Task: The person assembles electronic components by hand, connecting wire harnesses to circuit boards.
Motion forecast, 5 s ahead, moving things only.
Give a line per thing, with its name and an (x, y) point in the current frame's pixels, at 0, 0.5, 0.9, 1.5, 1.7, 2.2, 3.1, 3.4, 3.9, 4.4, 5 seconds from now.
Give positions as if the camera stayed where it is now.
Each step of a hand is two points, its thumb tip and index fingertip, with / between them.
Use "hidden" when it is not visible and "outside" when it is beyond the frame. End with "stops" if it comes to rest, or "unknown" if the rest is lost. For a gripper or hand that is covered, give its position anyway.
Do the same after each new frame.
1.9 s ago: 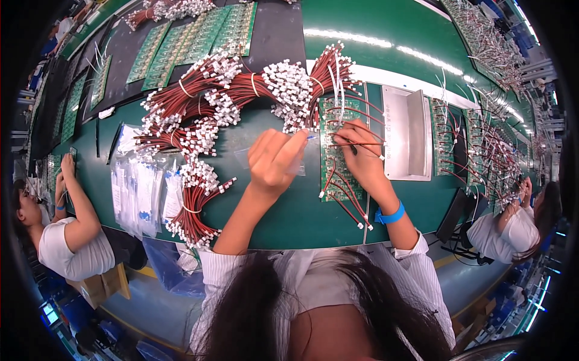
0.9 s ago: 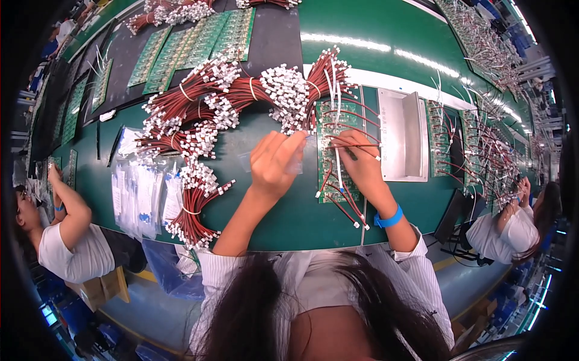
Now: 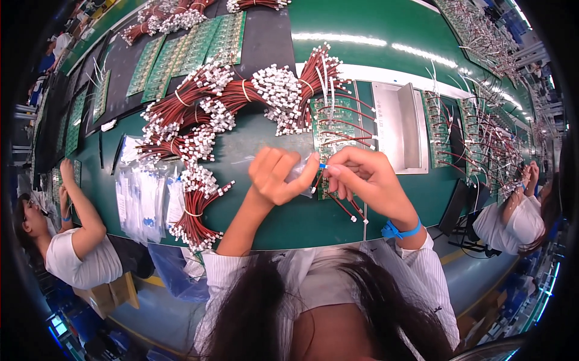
clear plastic bag of white ribbon cables: (297, 173) (300, 175) (299, 174) (286, 170) (287, 170) (293, 170) (293, 171) (292, 168) (297, 166) stops
white ribbon cable with blue tips: (331, 151) (331, 151) (331, 151) (331, 151) (331, 151) (340, 158) (336, 162) (333, 163) (336, 157) stops
white ribbon cable with blue tips: (321, 166) (324, 170) (331, 169) (316, 150) (321, 153) (327, 156) (329, 157) (325, 152) (330, 161) (333, 172) (347, 177)
left hand: (305, 162)/(317, 156) (307, 165)/(320, 161) (307, 165)/(318, 158) (298, 145)/(303, 139) (298, 148)/(306, 142) (301, 155)/(311, 147) (304, 156)/(313, 148) (301, 153)/(310, 142) (304, 156)/(318, 152) (309, 165)/(325, 160) (308, 159)/(321, 156)
right hand: (335, 170)/(332, 173) (333, 173)/(333, 174) (350, 184)/(352, 181) (408, 177)/(408, 169) (371, 158)/(369, 155) (335, 151)/(338, 147) (335, 152)/(337, 146) (336, 151)/(337, 145) (368, 173)/(370, 167) (347, 177)/(347, 165) (393, 155)/(379, 157)

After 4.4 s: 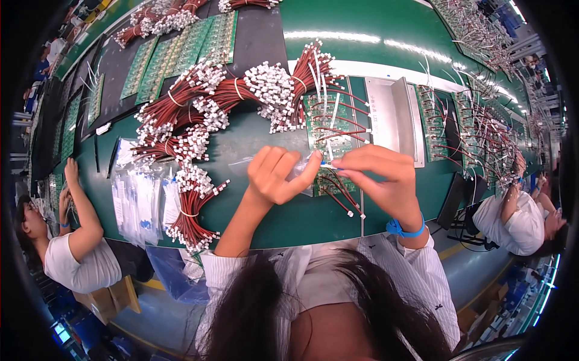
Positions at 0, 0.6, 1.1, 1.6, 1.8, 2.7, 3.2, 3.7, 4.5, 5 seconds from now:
clear plastic bag of white ribbon cables: (297, 168) (295, 166) (296, 168) (276, 163) (280, 162) (281, 171) (281, 174) (283, 172) (292, 169) (292, 168)
white ribbon cable with blue tips: (328, 167) (343, 172) (338, 174) (411, 137) (399, 124) (408, 109) (376, 113) (356, 124) (329, 139) (330, 136)
left hand: (304, 161)/(320, 155) (303, 155)/(316, 152) (301, 162)/(315, 155) (285, 145)/(295, 139) (289, 145)/(300, 140) (286, 145)/(300, 140) (283, 148)/(291, 140) (286, 147)/(298, 139) (299, 152)/(311, 140) (300, 153)/(311, 139)
right hand: (343, 172)/(342, 160) (389, 149)/(374, 151) (356, 181)/(340, 207) (405, 166)/(384, 166) (406, 149)/(389, 157) (383, 134)/(374, 126) (372, 121)/(371, 114) (342, 141)/(342, 137) (324, 159)/(328, 156) (326, 158)/(328, 155)

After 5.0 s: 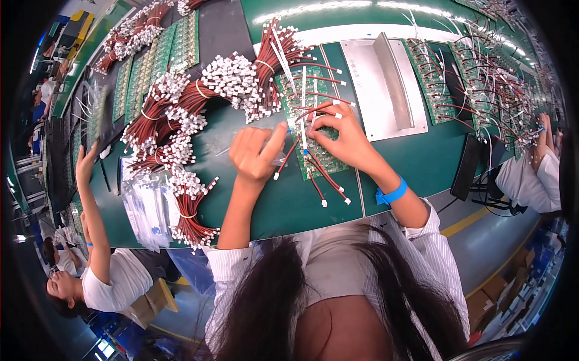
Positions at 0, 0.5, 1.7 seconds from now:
white ribbon cable with blue tips: (314, 114) (312, 101) (305, 98)

